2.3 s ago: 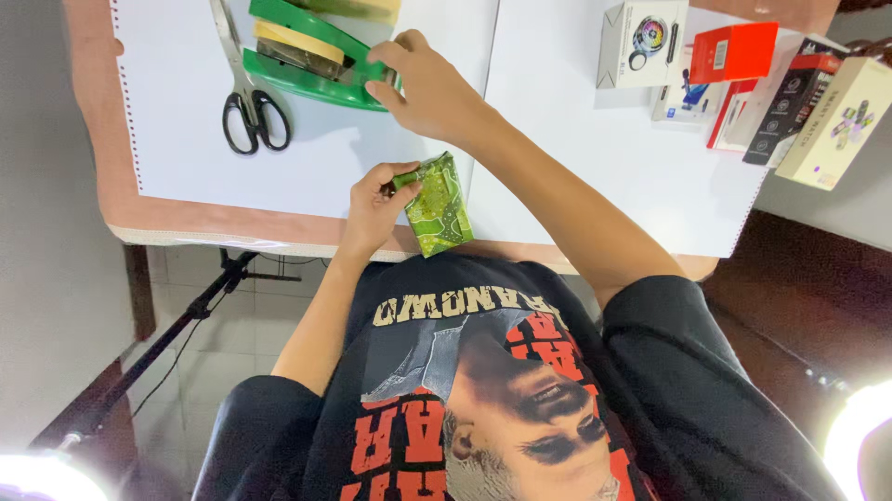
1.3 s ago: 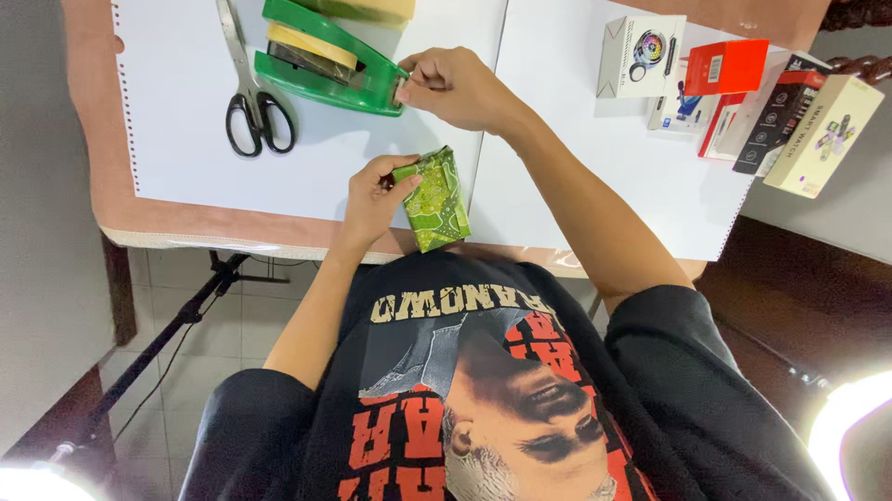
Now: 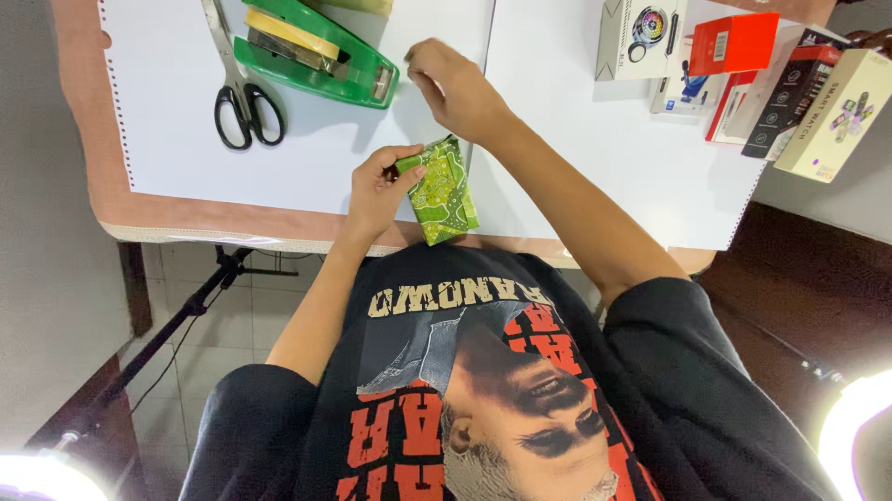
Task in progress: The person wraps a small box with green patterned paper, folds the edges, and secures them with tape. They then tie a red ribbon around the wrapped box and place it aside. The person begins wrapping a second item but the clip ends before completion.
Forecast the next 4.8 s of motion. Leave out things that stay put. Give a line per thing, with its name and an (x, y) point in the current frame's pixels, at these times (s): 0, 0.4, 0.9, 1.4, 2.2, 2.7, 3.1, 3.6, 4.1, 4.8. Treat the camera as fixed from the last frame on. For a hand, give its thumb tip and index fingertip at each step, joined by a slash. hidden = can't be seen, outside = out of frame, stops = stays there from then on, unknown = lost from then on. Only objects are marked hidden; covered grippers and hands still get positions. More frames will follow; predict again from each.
small box wrapped in green patterned paper: (440, 191) (439, 163) (467, 140) (473, 139) (477, 136) (476, 164) (479, 189) (486, 184) (479, 155) (477, 148)
piece of clear tape: (410, 68) (460, 97) (485, 137) (486, 142) (484, 140) hidden hidden hidden hidden hidden
left hand: (422, 172)/(421, 149) (429, 162)/(425, 139) (460, 175)/(467, 152) (458, 181)/(475, 152) (469, 172)/(473, 149) (471, 170)/(467, 149) (476, 172)/(468, 153) (472, 158)/(466, 142) (455, 127)/(446, 107) (472, 144)/(456, 114)
right hand: (419, 77)/(418, 73) (465, 99)/(460, 88) (498, 157)/(519, 67) (494, 154)/(518, 75) (493, 155)/(508, 106) (493, 155)/(518, 113) (491, 176)/(485, 147) (501, 155)/(495, 119) (497, 167)/(490, 152) (491, 175)/(510, 139)

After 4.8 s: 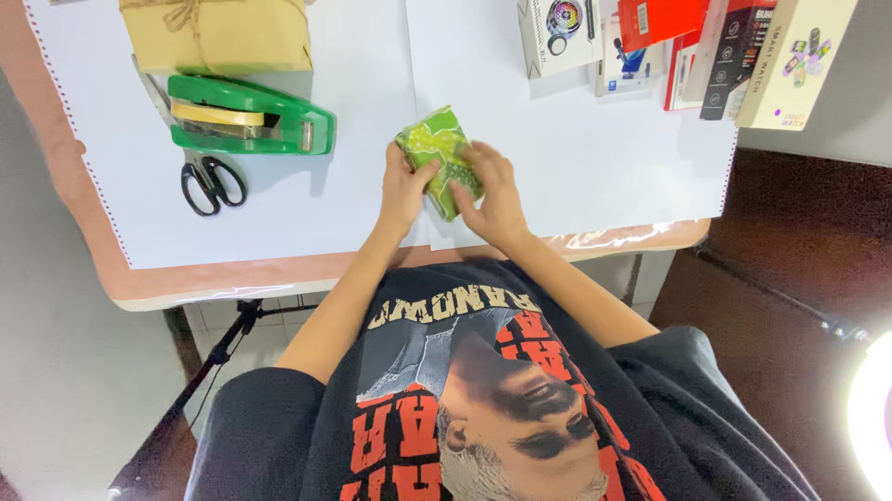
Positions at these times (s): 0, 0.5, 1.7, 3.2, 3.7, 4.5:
red ribbon: hidden hidden outside (458, 130) (441, 84) (433, 100)
left hand: (435, 159)/(417, 133) (441, 153)/(421, 119) outside (416, 120)/(408, 95) (447, 165)/(415, 151) (437, 156)/(431, 129)
right hand: (456, 186)/(465, 149) (464, 176)/(482, 145) outside (486, 146)/(484, 139) (474, 115)/(467, 127) (477, 135)/(463, 127)

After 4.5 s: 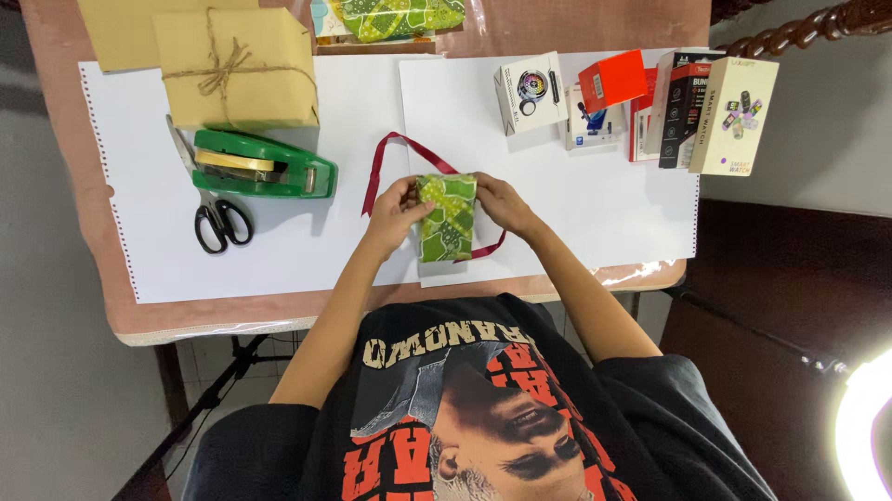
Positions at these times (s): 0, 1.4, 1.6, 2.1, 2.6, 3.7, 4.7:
small box wrapped in green patterned paper: (446, 217) (453, 198) stops
red ribbon: (429, 154) (421, 202) (418, 207) (485, 190) (452, 180) (453, 187) (460, 200)
left hand: (434, 204)/(428, 180) (402, 212)/(406, 212) (409, 213)/(402, 217) (433, 196)/(439, 195) (450, 192)/(455, 174) (450, 187)/(453, 186) (453, 199)/(452, 194)
right hand: (470, 184)/(458, 177) (460, 188)/(466, 196) (455, 187)/(477, 179) (502, 197)/(508, 198) (481, 197)/(480, 189) (472, 191)/(469, 180) (459, 217)/(461, 206)

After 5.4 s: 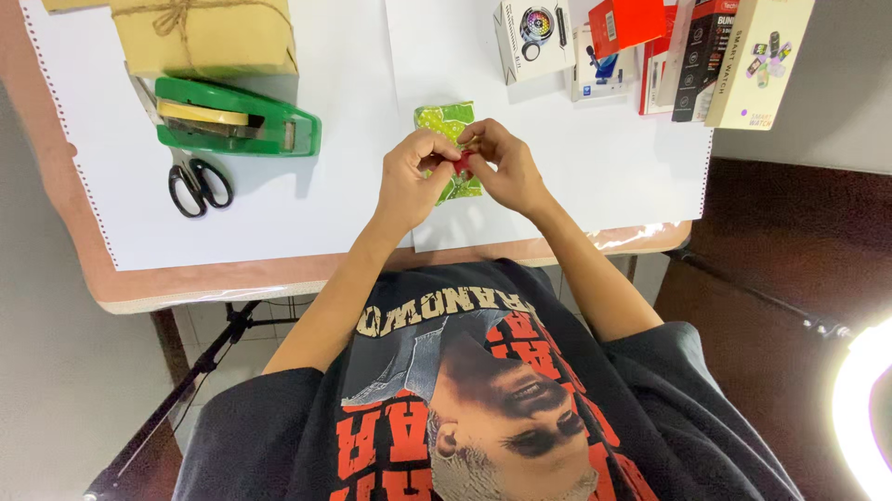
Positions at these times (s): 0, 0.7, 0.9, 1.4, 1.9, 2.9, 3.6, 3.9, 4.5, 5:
small box wrapped in green patterned paper: (449, 150) (449, 150) (449, 150) (449, 150) (449, 150) (436, 158) (432, 158) (432, 156) (427, 155) (427, 164)
red ribbon: (461, 161) (450, 161) (450, 160) (449, 154) (447, 156) (437, 166) stops
left hand: (449, 163)/(453, 157) (424, 179)/(429, 171) (393, 187)/(397, 181) (390, 188)/(397, 156) (429, 172)/(419, 148) (412, 197)/(418, 184) (408, 193)/(416, 179) (421, 174)/(424, 175) (425, 144)/(429, 147) (425, 157)/(433, 159)
right hand: (472, 158)/(464, 140) (488, 144)/(484, 138) (519, 135)/(515, 130) (518, 141)/(509, 122) (473, 150)/(478, 144) (461, 162)/(464, 156) (456, 158)/(453, 153) (454, 158)/(452, 152) (450, 162)/(449, 150) (444, 164)/(453, 161)

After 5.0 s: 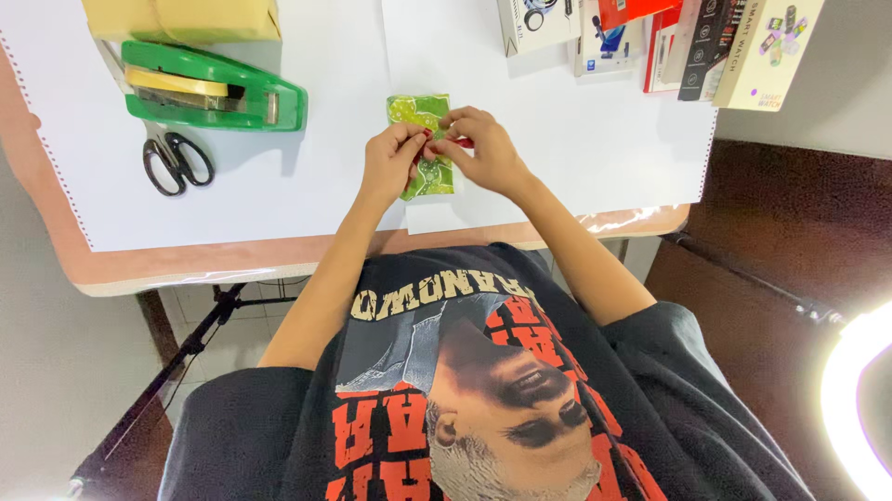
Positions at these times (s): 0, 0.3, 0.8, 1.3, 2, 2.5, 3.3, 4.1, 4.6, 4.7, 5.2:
right hand: (440, 145)/(449, 142) (450, 141)/(440, 140) (442, 145)/(438, 137) (437, 137)/(438, 132) (443, 137)/(445, 124) (433, 132)/(440, 146) (435, 135)/(437, 139) (436, 152)/(433, 151) (431, 156)/(430, 140) (431, 156)/(432, 145) (436, 150)/(437, 138)

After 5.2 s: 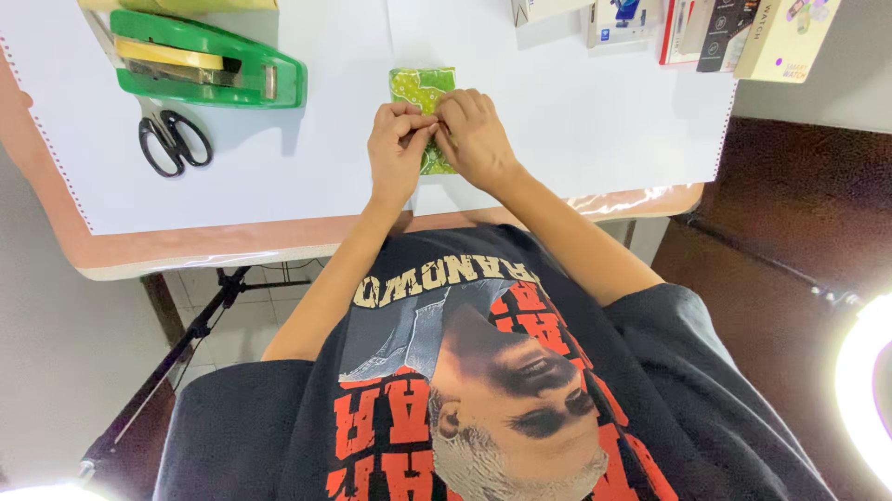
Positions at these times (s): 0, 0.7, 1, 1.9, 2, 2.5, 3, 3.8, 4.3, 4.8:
red ribbon: (433, 127) (436, 123) (448, 138) (436, 125) (432, 124) (433, 127) (434, 129) (439, 118) stops
left hand: (431, 126)/(431, 119) (429, 129)/(430, 123) (431, 132)/(435, 126) (423, 140)/(424, 134) (423, 143)/(423, 138) (420, 145)/(420, 139) (419, 146)/(422, 139) (425, 131)/(411, 98) (414, 125)/(414, 117) (428, 151)/(399, 100)
right hand: (440, 129)/(442, 116) (445, 112)/(451, 95) (446, 120)/(455, 98) (461, 109)/(458, 99) (459, 109)/(458, 100) (463, 114)/(460, 105) (461, 111)/(455, 103) (463, 124)/(473, 105) (444, 127)/(464, 111) (444, 164)/(462, 109)

